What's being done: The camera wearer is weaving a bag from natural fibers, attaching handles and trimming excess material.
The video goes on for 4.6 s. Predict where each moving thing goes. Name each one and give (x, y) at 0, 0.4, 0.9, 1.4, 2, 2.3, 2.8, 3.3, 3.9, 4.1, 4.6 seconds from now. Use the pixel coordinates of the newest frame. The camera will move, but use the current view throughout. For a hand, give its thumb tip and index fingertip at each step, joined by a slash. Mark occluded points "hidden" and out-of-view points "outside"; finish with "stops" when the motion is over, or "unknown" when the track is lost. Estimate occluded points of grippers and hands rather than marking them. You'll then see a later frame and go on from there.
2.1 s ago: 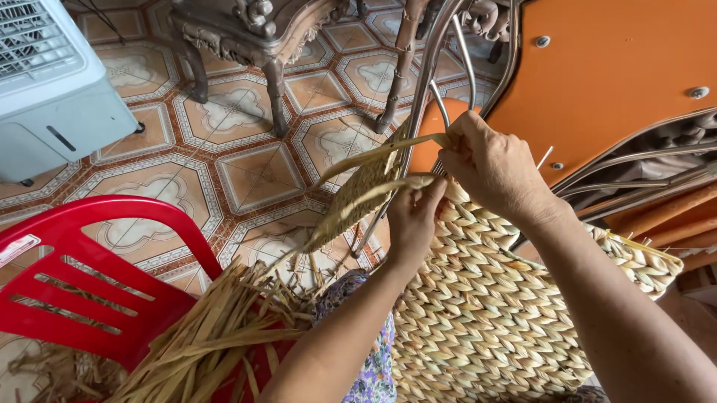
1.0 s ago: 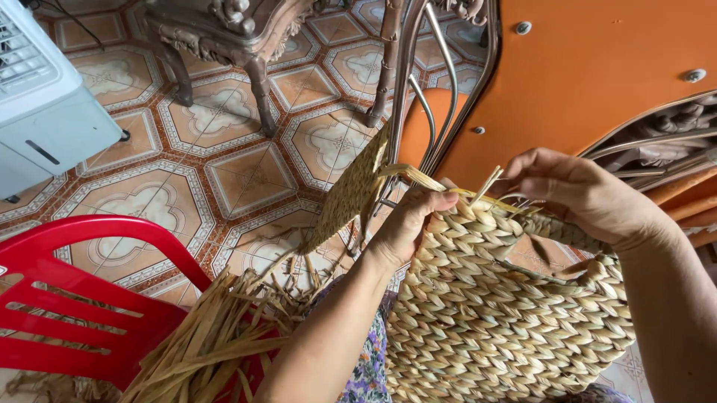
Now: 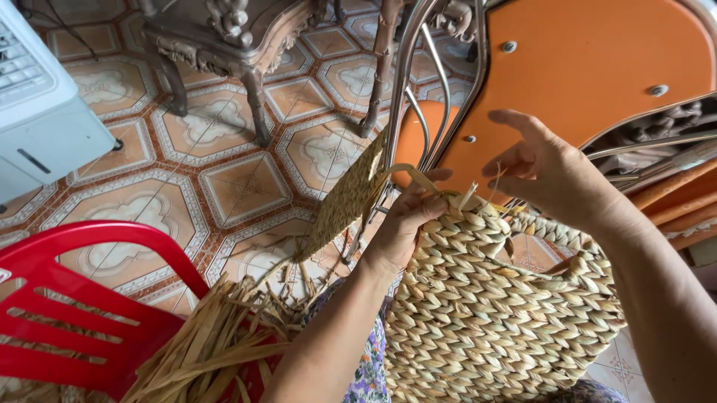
woven fiber bag panel: (499, 305) (498, 312) (484, 299) (489, 317) (517, 315) (516, 317) (519, 318) (512, 315) (502, 315) stops
long dried fiber strand: (387, 175) (389, 172) (377, 182) (458, 252) (481, 292) (481, 292) (481, 292) (481, 292) (582, 160) (609, 185) (536, 220)
long dried fiber strand: hidden hidden hidden (396, 184) (407, 175) (475, 96) (510, 259) (552, 261) (545, 299) stops
left hand: (442, 203)/(448, 175) (440, 201)/(450, 178) (422, 186)/(431, 189) (448, 198)/(458, 190) (460, 190)/(463, 189) (467, 201)/(463, 194) (466, 198)/(472, 192) (466, 192)/(473, 189) (477, 194)/(466, 193) (477, 198)/(474, 194) (473, 197)/(485, 198)
right hand: (498, 185)/(490, 137) (485, 203)/(484, 191) (420, 159)/(421, 157) (481, 283)/(470, 264) (470, 236)/(465, 208) (514, 201)/(557, 143) (533, 208)/(527, 201) (627, 322)/(574, 302) (570, 211)/(567, 203) (494, 212)/(489, 198) (518, 229)/(529, 217)

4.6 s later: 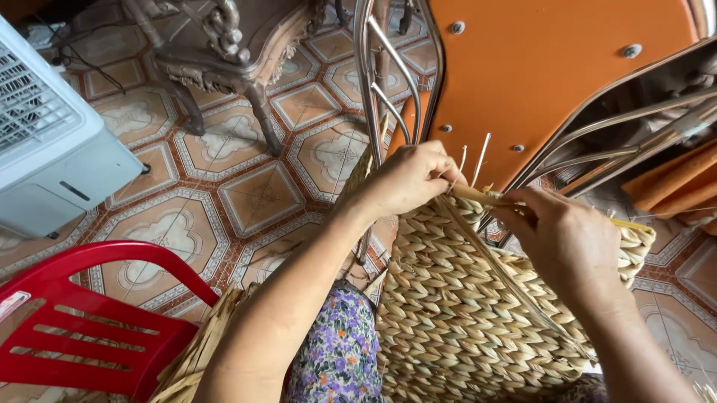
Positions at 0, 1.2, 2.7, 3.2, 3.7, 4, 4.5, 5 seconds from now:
woven fiber bag panel: (491, 305) (498, 309) (494, 302) (506, 303) (514, 292) (515, 289) (538, 268) (521, 289)
long dried fiber strand: (499, 201) hidden (542, 304) stops
long dried fiber strand: (510, 282) (562, 138) (515, 191) (489, 205) (492, 198) (497, 200) (490, 217) (477, 206)
left hand: (446, 185)/(458, 184) (449, 177)/(448, 174) (478, 217)/(464, 214) (468, 217)/(457, 213) (469, 215)/(460, 212) (473, 215)/(468, 213) (476, 218)/(469, 214) (480, 216)/(476, 196)
right hand: (495, 212)/(508, 199) (477, 187)/(478, 183) (532, 184)/(523, 175) (485, 209)/(482, 193) (601, 164)/(585, 154) (529, 193)/(510, 195) (480, 205)/(454, 192) (474, 205)/(462, 202)

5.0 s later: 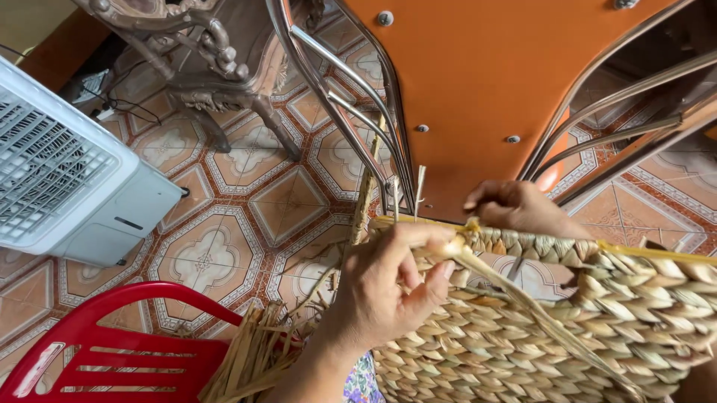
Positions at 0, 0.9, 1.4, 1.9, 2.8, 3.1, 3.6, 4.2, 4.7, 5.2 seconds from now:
woven fiber bag panel: (527, 330) (557, 364) (563, 381) (569, 399) (562, 397) (565, 397) outside outside outside outside
long dried fiber strand: (465, 233) (559, 239) (539, 244) (516, 250) hidden hidden hidden hidden hidden hidden
left hand: (446, 265)/(439, 240) (422, 227)/(443, 235) (493, 310)/(497, 289) (494, 290)/(498, 270) (484, 297)/(477, 280) (501, 302)/(487, 284) (503, 309)/(493, 285) (505, 315)/(495, 300) (531, 320)/(514, 306) (504, 319)/(497, 289)
right hand: (480, 215)/(467, 212) (598, 208)/(588, 209) (597, 223)/(584, 225) (538, 241)/(520, 238) (523, 256)/(504, 253) (524, 259)/(507, 255) (525, 268)/(505, 262) (516, 267)/(502, 262) (511, 268)/(492, 253) (518, 264)/(506, 257)

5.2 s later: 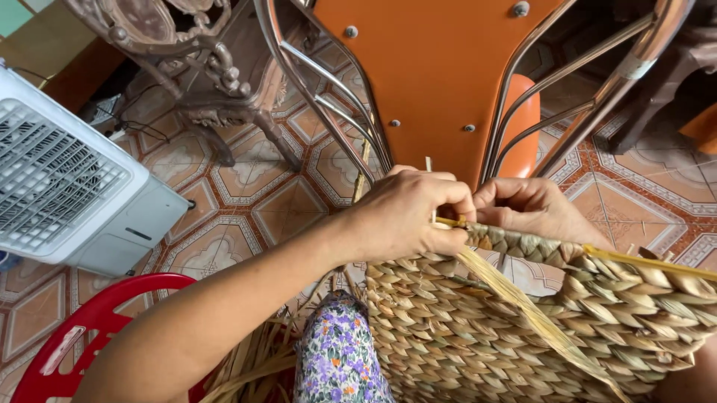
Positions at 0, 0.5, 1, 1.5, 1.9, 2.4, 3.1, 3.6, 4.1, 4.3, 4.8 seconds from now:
woven fiber bag panel: (518, 327) (511, 320) (517, 323) (520, 323) (505, 311) (514, 333) (492, 329) (494, 317) stops
long dried fiber strand: hidden hidden (456, 224) (455, 245) (445, 257) (435, 248) (507, 229) (503, 236) (492, 231) (491, 229) hidden
left hand: (463, 242)/(458, 220) (445, 226)/(443, 202) (447, 233)/(440, 226) (436, 262)/(419, 263) (419, 289)/(427, 242) (451, 238)/(457, 232) (439, 221)/(408, 166) (443, 163)/(405, 78) (461, 222)/(445, 180) (467, 228)/(456, 216) (454, 230)/(448, 226)
right hand: (486, 215)/(476, 212) (482, 214)/(464, 215) (476, 218)/(462, 222) (498, 231)/(470, 218) (608, 135)/(587, 139) (483, 239)/(481, 212) (520, 245)/(520, 238) (532, 245)/(528, 236) (521, 241)/(522, 240) (510, 236)/(514, 231) (484, 230)/(477, 217)

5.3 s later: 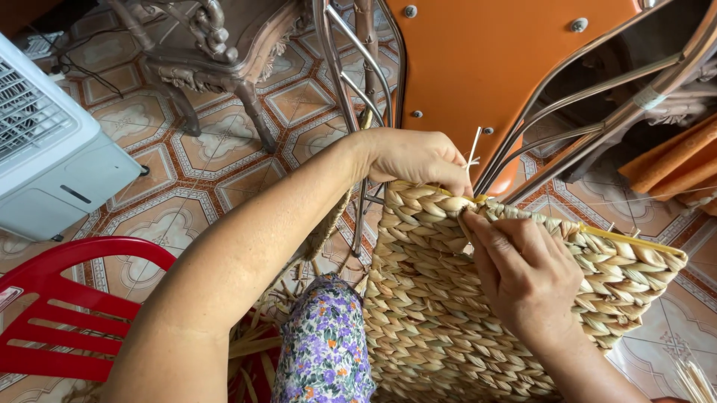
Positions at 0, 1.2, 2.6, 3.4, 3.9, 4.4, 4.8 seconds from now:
woven fiber bag panel: (493, 302) (493, 301) (495, 298) (466, 285) (457, 282) (458, 283) (451, 282)
long dried fiber strand: (527, 283) (527, 283) (527, 283) (527, 283) (485, 244) (472, 233) (486, 254)
long dried fiber strand: hidden hidden hidden (540, 275) (526, 284) (514, 278) (532, 277)
left hand: (461, 193)/(458, 204) (455, 188)/(470, 192) (441, 162)/(480, 205) (440, 155)/(476, 198) (441, 158)/(486, 204) (446, 157)/(497, 208) (448, 158)/(473, 202)
right hand: (473, 233)/(472, 212) (491, 227)/(503, 218) unknown

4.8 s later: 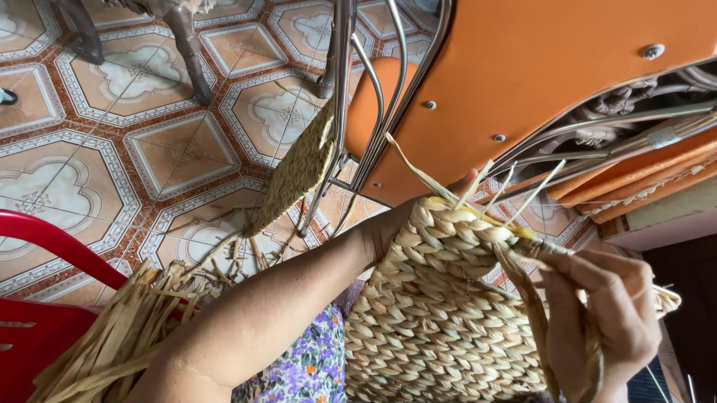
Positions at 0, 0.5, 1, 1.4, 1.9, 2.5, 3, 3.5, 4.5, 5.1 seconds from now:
woven fiber bag panel: (473, 319) (475, 319) (474, 318) (473, 316) (471, 315) (459, 313) (461, 311) (469, 312) (473, 315) (476, 316)
long dried fiber strand: (531, 302) (513, 280) (526, 308) (526, 308) (526, 308) (526, 308) (526, 308) (558, 331) (492, 267) (498, 262)
long dried fiber strand: (592, 341) (549, 336) (603, 336) (581, 314) (558, 298) (534, 276) (539, 284) (630, 293) (505, 261) (518, 264)
left hand: (467, 169)/(503, 231) (465, 171)/(504, 230) (477, 178)/(501, 242) (463, 189)/(490, 236) (470, 200)/(499, 225) (469, 192)/(507, 223) (489, 208)/(516, 229) (492, 204)/(496, 205) (440, 216)/(449, 185) (431, 186)/(423, 185)
right hand: (534, 260)/(550, 259) (520, 259)/(535, 254) (565, 268)/(581, 257) (551, 255)/(566, 246) (533, 242)/(552, 234) (511, 239)/(540, 241) (518, 243)/(535, 237) (626, 330)/(606, 269) (509, 247)/(526, 240) (513, 246)/(524, 242)

